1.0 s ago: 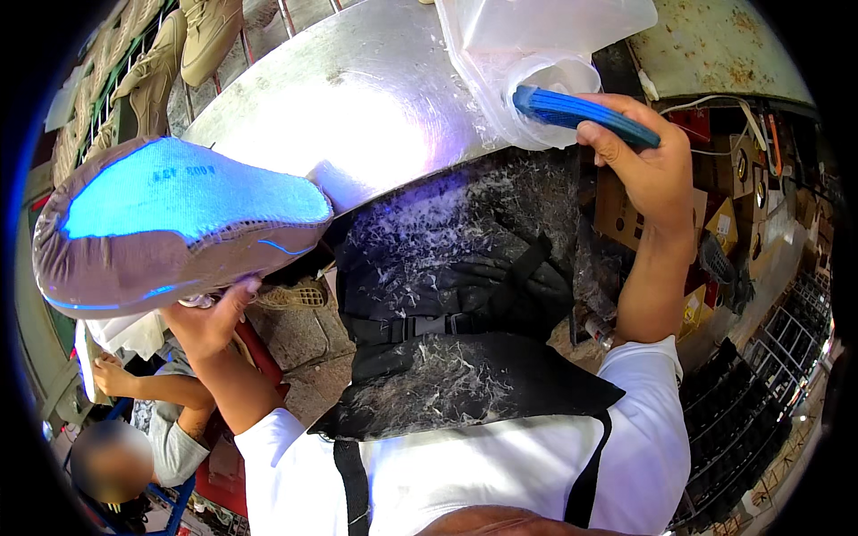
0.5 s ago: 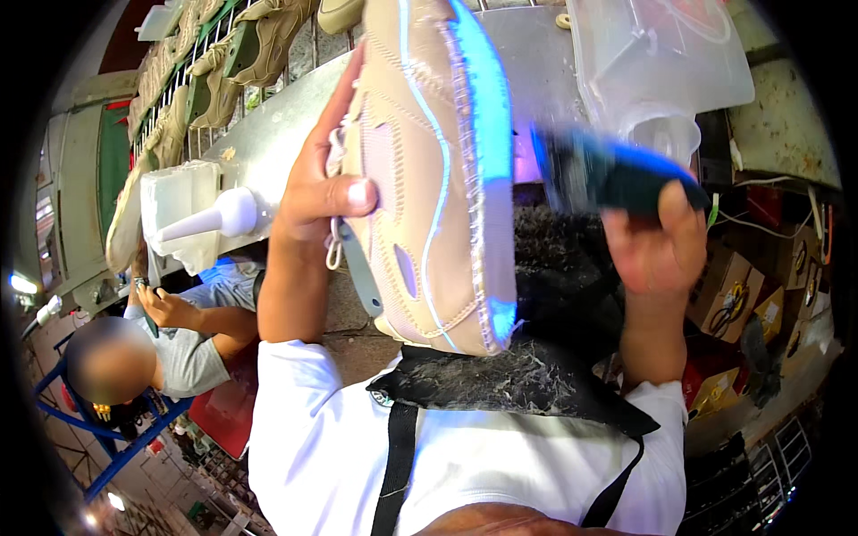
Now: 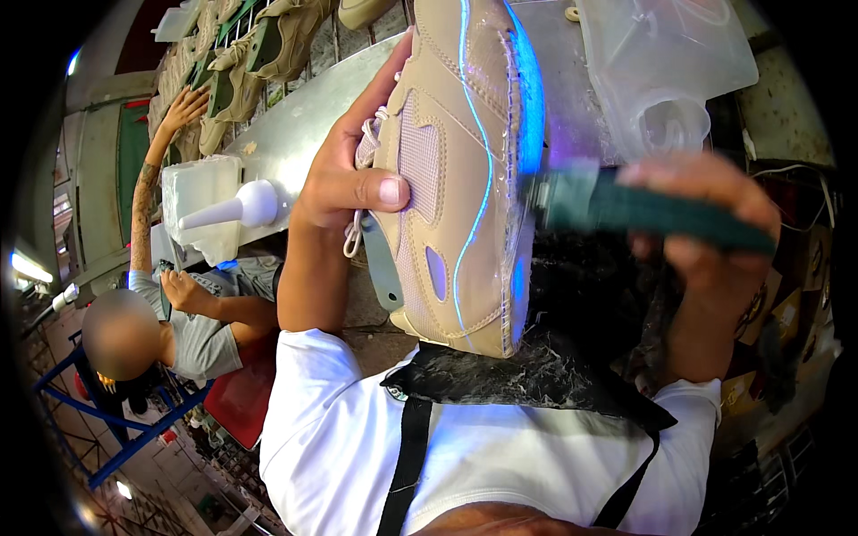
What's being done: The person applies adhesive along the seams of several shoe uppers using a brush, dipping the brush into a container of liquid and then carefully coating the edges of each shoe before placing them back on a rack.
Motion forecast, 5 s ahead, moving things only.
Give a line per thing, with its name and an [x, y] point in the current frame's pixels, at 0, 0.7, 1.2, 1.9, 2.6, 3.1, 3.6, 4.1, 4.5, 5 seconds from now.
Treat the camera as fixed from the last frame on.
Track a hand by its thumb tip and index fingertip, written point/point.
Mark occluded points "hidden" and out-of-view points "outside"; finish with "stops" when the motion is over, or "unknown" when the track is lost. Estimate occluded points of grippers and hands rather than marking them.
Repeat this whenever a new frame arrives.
beige sneaker upper: [459, 181] [457, 176] [460, 191] [458, 186] [446, 171] [451, 156] [429, 154] [426, 169] [445, 182] [466, 165]
blue-green glue brush: [646, 209] [609, 255] [632, 260] [661, 233] [689, 204] [707, 174] [714, 169] [729, 159] [728, 176] [612, 76]
left hand: [400, 187]/[417, 49] [411, 164]/[410, 37] [424, 150]/[414, 39] [417, 124]/[403, 44] [373, 109]/[417, 84] [391, 120]/[428, 110] [402, 160]/[442, 156] [425, 191]/[489, 196] [468, 194]/[546, 205] [390, 102]/[429, 53]
right hand: [679, 271]/[660, 189] [618, 291]/[615, 230] [635, 308]/[634, 234] [674, 281]/[662, 212] [676, 204]/[656, 157] [663, 142]/[631, 95] [675, 169]/[645, 120] [728, 201]/[721, 150] [753, 235]/[755, 201] [651, 95]/[615, 65]

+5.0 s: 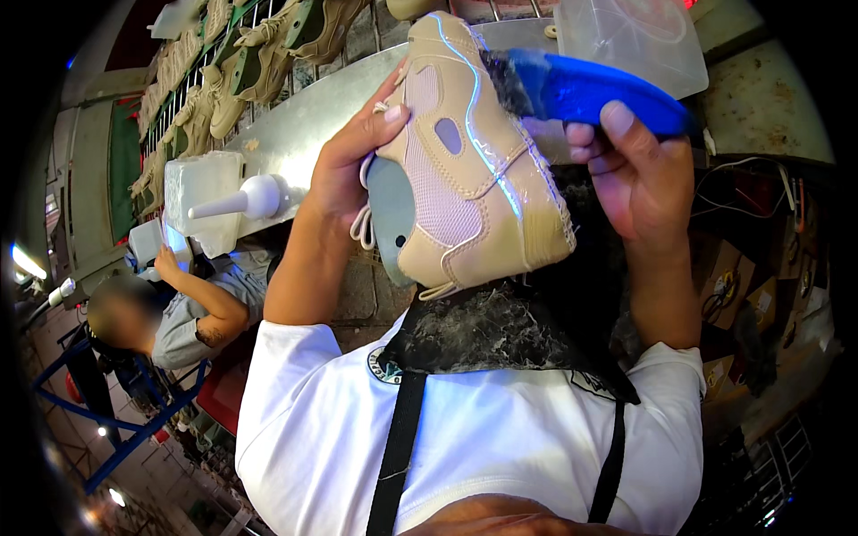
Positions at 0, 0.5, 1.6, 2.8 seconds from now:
beige sneaker upper: [463, 167] [446, 164] outside outside
blue-green glue brush: [590, 94] [629, 156] [751, 165] [723, 202]
left hand: [401, 111]/[432, 66] [397, 103]/[411, 53] [236, 23]/outside outside
right hand: [623, 110]/[594, 84] [654, 178]/[626, 133] [767, 196]/[752, 138] [731, 214]/[722, 188]

